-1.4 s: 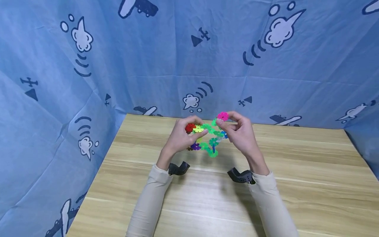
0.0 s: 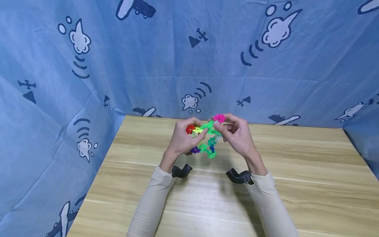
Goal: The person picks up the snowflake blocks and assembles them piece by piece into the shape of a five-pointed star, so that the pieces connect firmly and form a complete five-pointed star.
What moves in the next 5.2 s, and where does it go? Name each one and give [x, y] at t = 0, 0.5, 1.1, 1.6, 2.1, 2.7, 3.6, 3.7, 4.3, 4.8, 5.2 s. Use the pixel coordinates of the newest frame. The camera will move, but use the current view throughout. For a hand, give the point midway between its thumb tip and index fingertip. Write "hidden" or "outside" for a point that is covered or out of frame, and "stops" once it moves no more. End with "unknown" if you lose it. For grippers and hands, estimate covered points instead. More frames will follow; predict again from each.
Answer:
multicolored snowflake block star assembly: [203, 140] [203, 140] [203, 139] [205, 139] [207, 138] [207, 138] [201, 133] stops
pink and green snowflake block section: [217, 120] [218, 123] [218, 124] [219, 124] [215, 121] [208, 123] [200, 124] [199, 123] [195, 119] stops
left hand: [212, 130] [214, 132] [214, 132] [217, 133] [215, 128] [215, 126] [212, 127] [211, 127] [206, 121] stops
right hand: [220, 123] [221, 126] [221, 128] [223, 129] [222, 125] [216, 122] [229, 116] [226, 119] [218, 132] [221, 134] [228, 117]

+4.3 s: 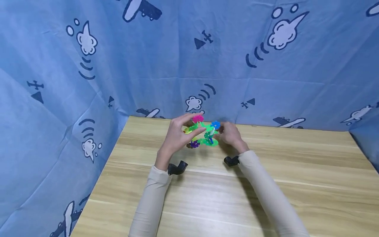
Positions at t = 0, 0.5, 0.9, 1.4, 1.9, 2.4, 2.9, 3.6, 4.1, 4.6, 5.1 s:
multicolored snowflake block star assembly: [201, 134] [202, 134] [204, 135] [206, 136] [209, 137] [209, 136] [210, 135] stops
single green snowflake block: hidden hidden [229, 116] [222, 119] [215, 127] [212, 127] [213, 126] stops
right hand: [222, 134] [225, 136] [233, 119] [229, 123] [223, 129] [220, 131] [220, 130] [219, 128] [218, 126] [223, 127] [227, 123]

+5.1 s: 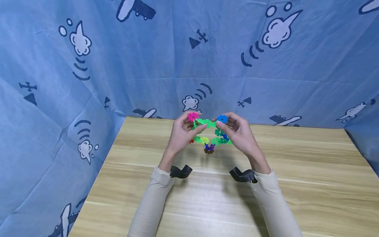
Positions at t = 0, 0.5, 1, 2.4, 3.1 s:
single green snowflake block: [208, 123] [208, 124] [209, 124] [207, 127] [201, 120]

